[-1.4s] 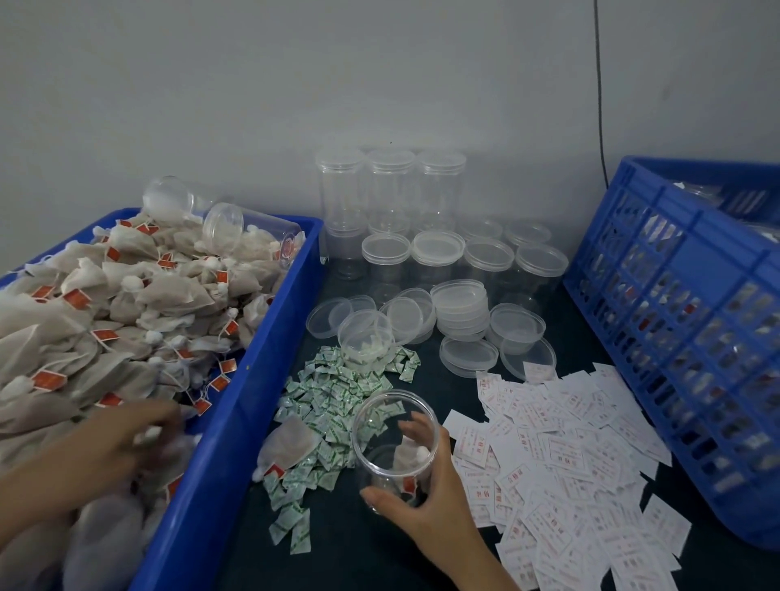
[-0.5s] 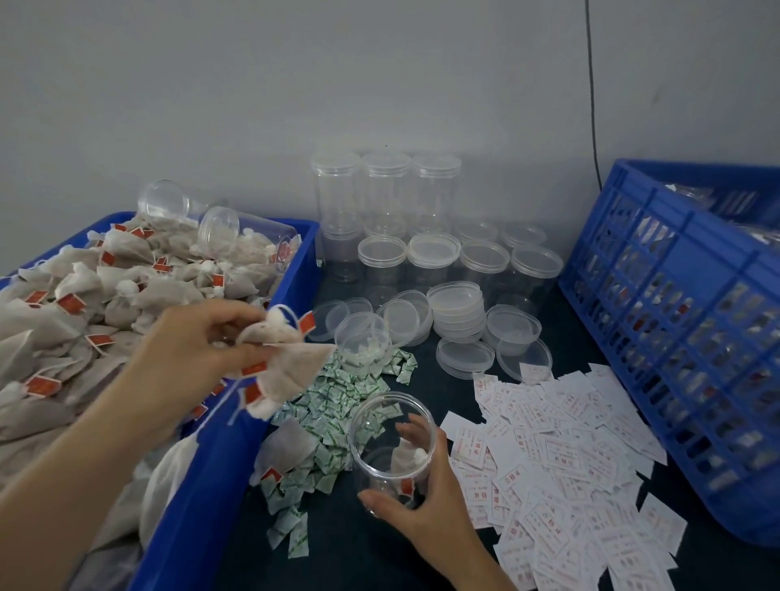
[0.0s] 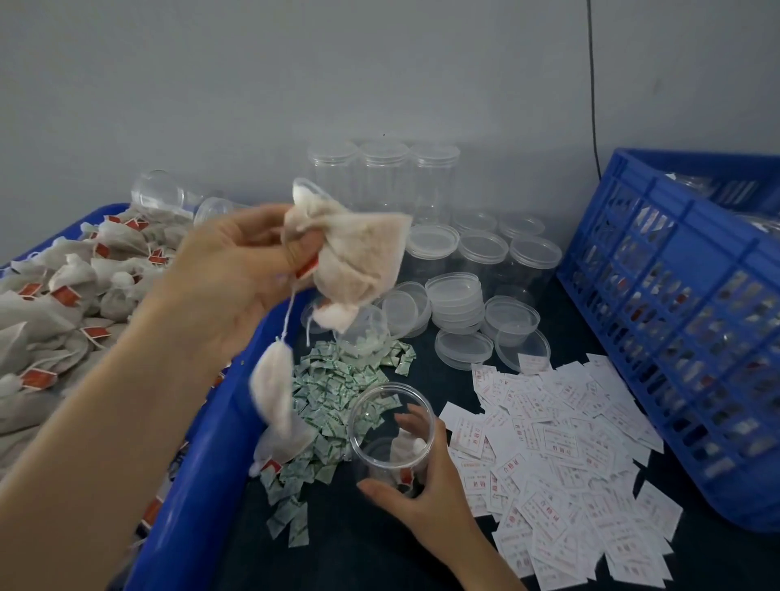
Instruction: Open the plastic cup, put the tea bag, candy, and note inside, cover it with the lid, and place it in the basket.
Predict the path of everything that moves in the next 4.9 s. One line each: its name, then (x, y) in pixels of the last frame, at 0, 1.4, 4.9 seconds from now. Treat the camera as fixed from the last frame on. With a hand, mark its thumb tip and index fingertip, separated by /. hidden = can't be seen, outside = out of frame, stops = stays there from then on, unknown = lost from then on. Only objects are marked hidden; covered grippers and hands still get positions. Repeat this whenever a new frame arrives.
bunch of white tea bags: (351, 258) (391, 296) (388, 430)
left hand: (317, 237)/(330, 211) (364, 280)/(374, 273) (191, 319)/(209, 301)

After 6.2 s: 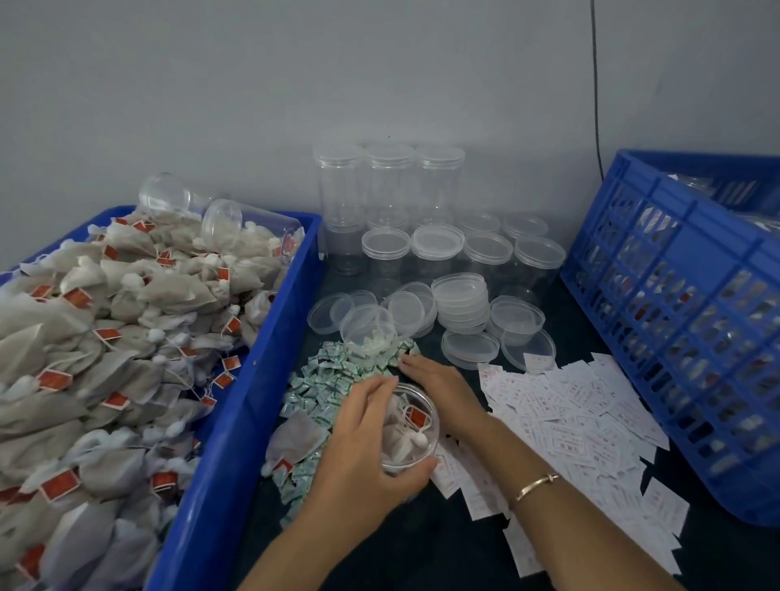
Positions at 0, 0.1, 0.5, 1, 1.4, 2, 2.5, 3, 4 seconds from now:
clear plastic jar: (400, 435) (400, 435) (413, 428) (421, 423) (422, 422) (422, 424) (417, 424) (436, 434) outside
white tea bag with red tag: (403, 429) (403, 430) (417, 425) (422, 423) (423, 422) (423, 422) (414, 428) (428, 425) outside
small green candy packet: hidden hidden (420, 368) (434, 407) (435, 405) (434, 405) (448, 410) (463, 416) hidden
white printed paper note: hidden hidden hidden hidden (476, 411) (489, 351) (420, 430) (449, 445) outside
left hand: (439, 459)/(403, 370) (439, 460)/(403, 371) (446, 449)/(423, 369) (453, 449)/(427, 367) (452, 449)/(428, 367) (454, 450)/(425, 365) (450, 449)/(412, 353) (465, 484)/(435, 394) outside
right hand: (408, 382)/(398, 356) (402, 392)/(401, 379) (427, 362)/(429, 339) (499, 406)/(498, 394) (453, 414)/(461, 400) (493, 335)/(487, 325) (424, 417)/(393, 408) (430, 464)/(441, 373) outside

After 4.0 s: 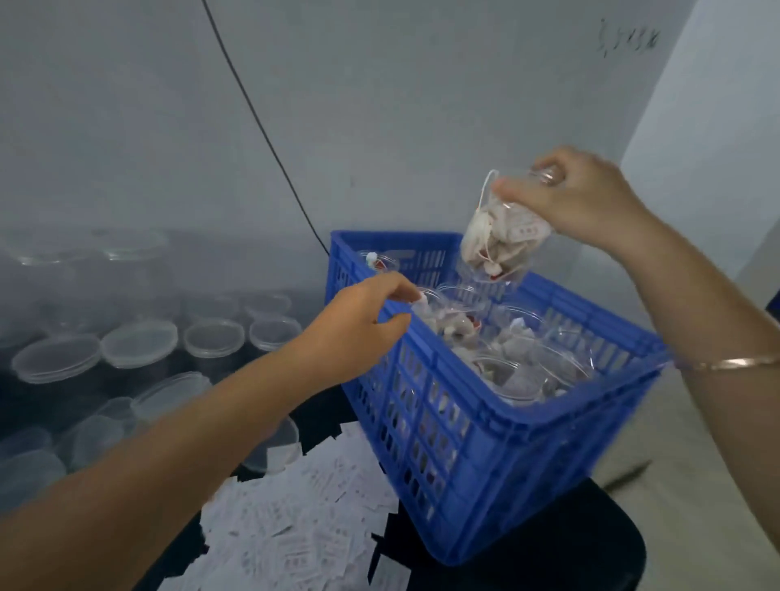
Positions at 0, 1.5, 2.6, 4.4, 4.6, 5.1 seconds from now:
clear plastic jar: (506, 232) (413, 293) hidden hidden hidden hidden
white tea bag with red tag: (502, 225) (413, 299) hidden hidden hidden hidden
left hand: (409, 312)/(426, 299) (369, 300)/(389, 280) (144, 317)/(151, 301) unknown
right hand: (492, 176)/(525, 166) (398, 268)/(413, 293) (168, 278)/(174, 246) unknown

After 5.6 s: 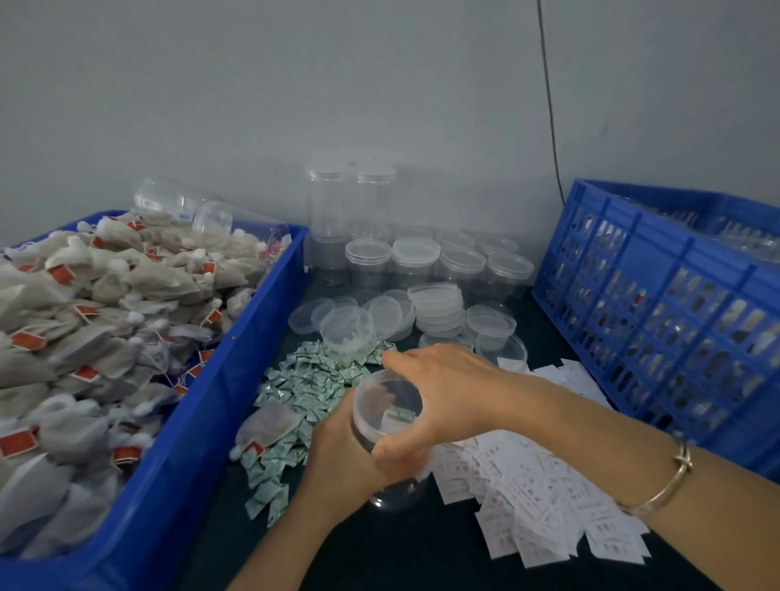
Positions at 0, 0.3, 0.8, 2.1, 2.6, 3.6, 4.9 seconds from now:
translucent plastic lid: hidden (390, 408) (390, 413) (391, 426) (395, 426) (421, 325) (380, 306)

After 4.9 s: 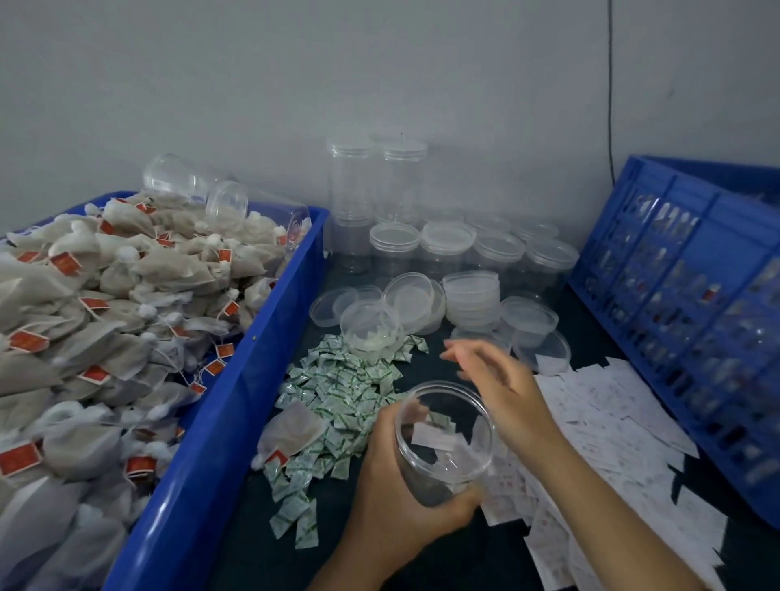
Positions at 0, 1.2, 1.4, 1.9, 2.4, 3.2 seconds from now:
clear plastic jar: (442, 453) (434, 474) stops
white tea bag with red tag: hidden hidden hidden (144, 317) (196, 297) (431, 505)
left hand: (480, 487)/(429, 396) (214, 365)/(209, 344) (192, 360)/(174, 314) (170, 355)/(168, 311) (212, 294)/(186, 293) (216, 357)/(238, 350)
right hand: (452, 349)/(437, 354) (400, 531)/(450, 413) (400, 535)/(444, 412) (404, 529)/(443, 411) (403, 524)/(445, 412) (404, 522)/(442, 411)

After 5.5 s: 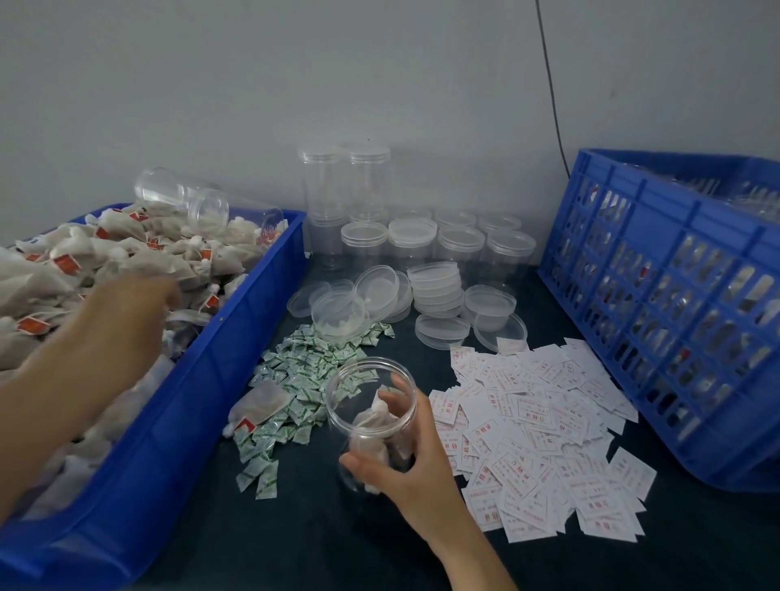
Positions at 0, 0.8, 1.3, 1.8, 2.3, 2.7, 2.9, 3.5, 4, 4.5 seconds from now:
white tea bag with red tag: hidden hidden hidden (259, 317) (377, 413) (377, 414) (378, 414) (378, 413) (379, 412) hidden
white tea bag with red tag: hidden hidden hidden hidden hidden hidden hidden (152, 343) (340, 327) (374, 407)
left hand: (136, 342)/(158, 319) (365, 340)/(364, 321) unknown

